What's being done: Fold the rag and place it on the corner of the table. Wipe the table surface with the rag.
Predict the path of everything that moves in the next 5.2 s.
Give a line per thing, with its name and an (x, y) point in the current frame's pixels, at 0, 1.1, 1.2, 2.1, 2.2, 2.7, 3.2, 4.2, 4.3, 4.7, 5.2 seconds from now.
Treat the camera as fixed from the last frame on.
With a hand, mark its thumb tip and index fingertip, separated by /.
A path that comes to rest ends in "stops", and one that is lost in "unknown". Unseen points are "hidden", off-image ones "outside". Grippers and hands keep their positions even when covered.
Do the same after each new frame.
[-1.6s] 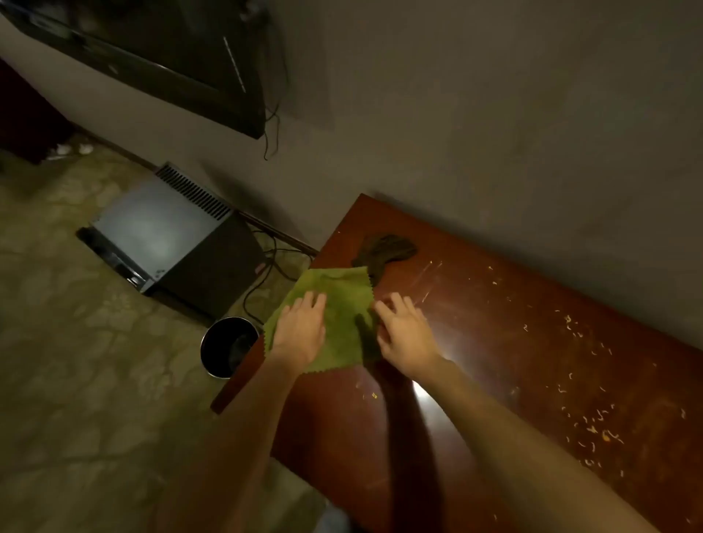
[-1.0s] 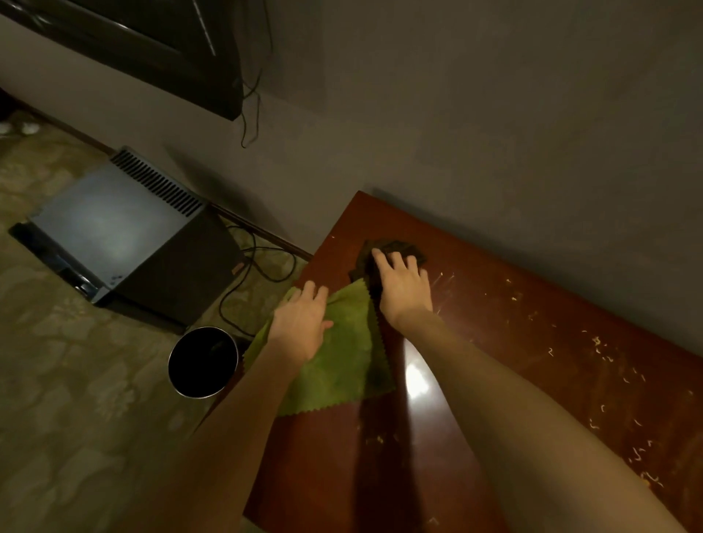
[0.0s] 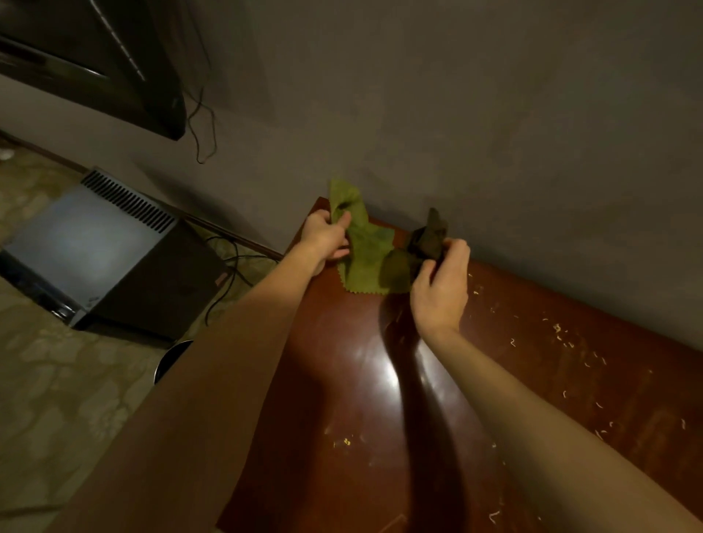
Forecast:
green cloth with zigzag edges: (368, 251) (345, 225) (354, 226) outside outside outside outside hidden hidden hidden hidden
dark brown rag: (426, 242) (360, 276) (350, 275) (650, 383) outside outside outside (462, 303) (419, 313) (361, 275) (368, 233)
left hand: (349, 214)/(343, 221) (365, 239)/(357, 246) (355, 244)/(351, 253) (657, 339)/(628, 343) outside outside outside (432, 246)/(424, 264) (382, 237)/(369, 253) (334, 234)/(336, 239) (337, 190)/(345, 182)
right hand: (435, 262)/(437, 252) (368, 264)/(379, 234) (350, 266)/(359, 228) outside outside outside outside (514, 291)/(502, 266) (498, 280)/(482, 265) (351, 306)/(393, 291) (401, 251)/(388, 242)

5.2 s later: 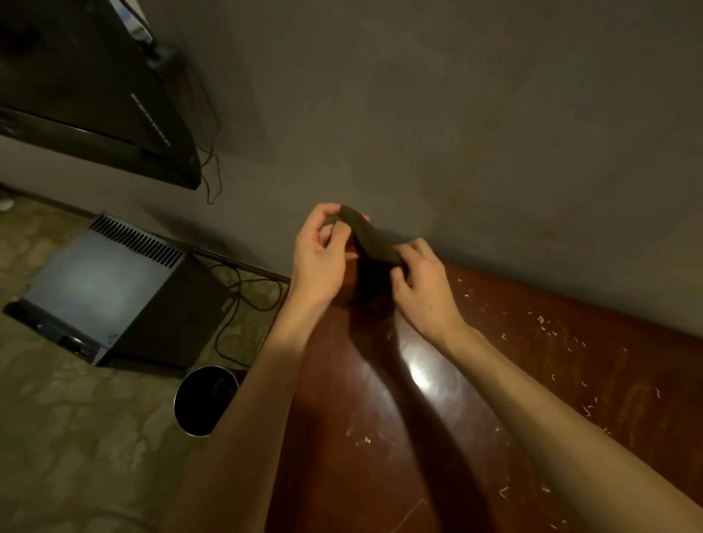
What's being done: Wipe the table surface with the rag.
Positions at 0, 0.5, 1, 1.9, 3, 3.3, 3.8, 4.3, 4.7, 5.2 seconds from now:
dark brown rag: (371, 258) (370, 235) (364, 272) (328, 270) (343, 285) (349, 257) (363, 255) (391, 276) (386, 311) (370, 333)
left hand: (342, 225)/(348, 219) (339, 177)/(343, 180) (319, 245)/(317, 242) (309, 329)/(290, 310) stops
right hand: (398, 269)/(386, 262) (388, 268)/(396, 241) (405, 257)/(410, 254) (322, 284)/(309, 266) (332, 299)/(324, 279) (336, 267)/(334, 247) (351, 260)/(351, 242) (368, 272)/(377, 253) (362, 306)/(378, 286) (351, 345)/(350, 319)

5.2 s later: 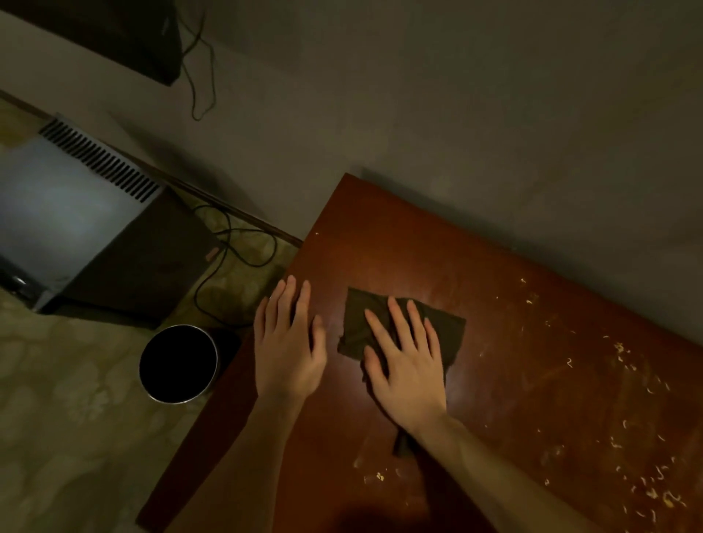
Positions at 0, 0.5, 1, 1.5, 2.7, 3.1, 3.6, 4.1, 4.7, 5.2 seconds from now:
dark brown rag: (400, 335) (378, 290) (370, 225) (375, 279) (329, 338) (291, 412) (264, 417) (225, 497) (276, 466) (328, 496)
left hand: (313, 318)/(299, 284) (315, 317)/(300, 284) (314, 316)/(299, 283) (308, 314)/(294, 285) (237, 357)/(243, 358) (222, 354)/(244, 354) (213, 371)/(235, 371) (208, 396)/(216, 389) (214, 392)/(217, 393) (208, 400)/(208, 387)
right hand: (371, 348)/(374, 311) (360, 308)/(346, 278) (345, 235)/(343, 207) (351, 289)/(346, 256) (305, 349)/(296, 315) (275, 448)/(249, 420) (254, 452)/(227, 425) outside (253, 507)/(233, 466) (300, 529)/(289, 480)

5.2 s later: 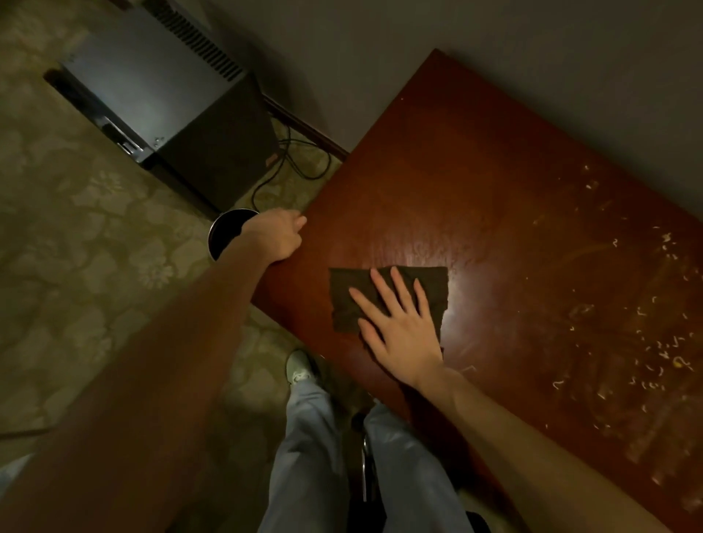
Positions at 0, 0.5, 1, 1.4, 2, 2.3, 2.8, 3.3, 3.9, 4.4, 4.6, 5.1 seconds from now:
dark brown rag: (389, 302) (355, 322) (414, 344) (465, 356) (443, 319) (440, 337) (491, 396) (435, 368) (504, 260) (474, 266) (508, 241) (525, 272)
left hand: (298, 222)/(294, 219) (332, 229)/(343, 196) (367, 270)/(380, 241) (367, 268)/(378, 240) (387, 260)/(397, 231) (390, 259)/(401, 229) (391, 261)/(400, 230) (391, 260)/(400, 231) (393, 262)/(402, 231) (399, 255)/(407, 228) (403, 256)/(418, 227) (404, 257)/(417, 229)
right hand: (364, 321)/(358, 288) (321, 333)/(324, 296) (386, 330)/(409, 305) (441, 336)/(474, 327) (419, 311)/(439, 286) (416, 324)/(439, 305) (466, 380)/(490, 361) (408, 356)/(431, 333) (476, 245)/(493, 225) (447, 251)/(465, 231) (480, 222)/(498, 206) (499, 253)/(520, 237)

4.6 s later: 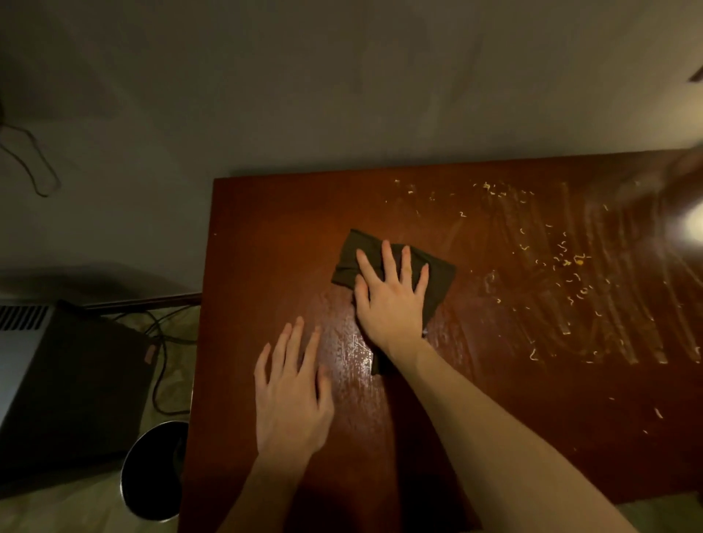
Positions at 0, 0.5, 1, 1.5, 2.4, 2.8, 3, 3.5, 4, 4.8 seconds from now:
dark brown rag: (393, 275) (426, 288) (384, 290) (374, 270) (376, 252) (399, 228) (363, 219) (374, 211) (409, 223) (437, 185)
left hand: (322, 366)/(314, 327) (323, 365)/(315, 329) (323, 367)/(314, 330) (321, 364)/(312, 327) (326, 267)/(316, 239) (329, 250)/(315, 226) (328, 254)/(314, 230) (329, 253)/(314, 230) (331, 250)/(317, 227) (390, 230)/(374, 208)
right hand: (359, 279)/(362, 254) (395, 290)/(399, 264) (358, 299)/(354, 269) (350, 280)/(345, 254) (353, 255)/(354, 233) (374, 224)/(388, 204) (345, 225)/(340, 203) (357, 215)/(358, 193) (388, 225)/(391, 205) (420, 185)/(435, 167)

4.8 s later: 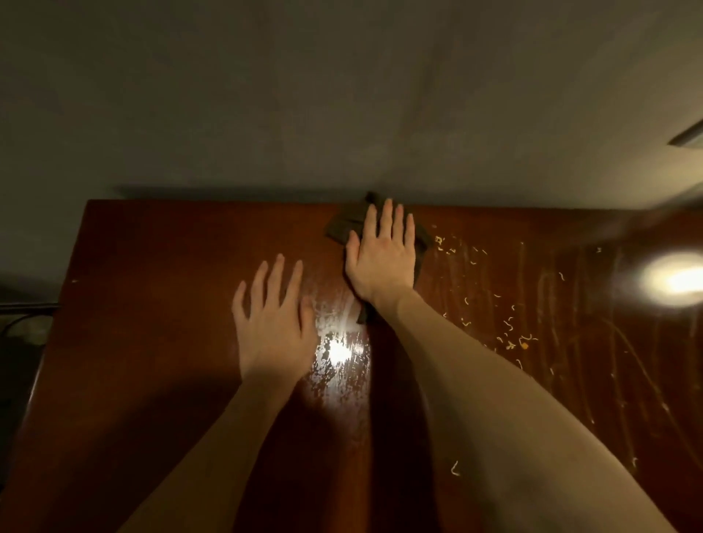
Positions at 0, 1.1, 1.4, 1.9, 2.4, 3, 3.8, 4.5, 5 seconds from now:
dark brown rag: (377, 233) (447, 261) (448, 266) (449, 287) (484, 263) (529, 199) (503, 314) (458, 251) (485, 292)
left hand: (305, 294)/(293, 260) (308, 295)/(294, 262) (307, 295)/(294, 262) (311, 298)/(300, 265) (310, 300)/(298, 268) (422, 257)/(417, 231) (421, 256)/(419, 228) (414, 256)/(417, 228) (424, 262)/(423, 238)
right hand: (354, 233)/(378, 209) (432, 253)/(471, 251) (421, 249)/(451, 234) (424, 270)/(445, 252) (533, 235)/(519, 228) (534, 198)/(527, 195) (487, 314)/(486, 310) (442, 260)/(440, 251) (494, 293)/(485, 287)

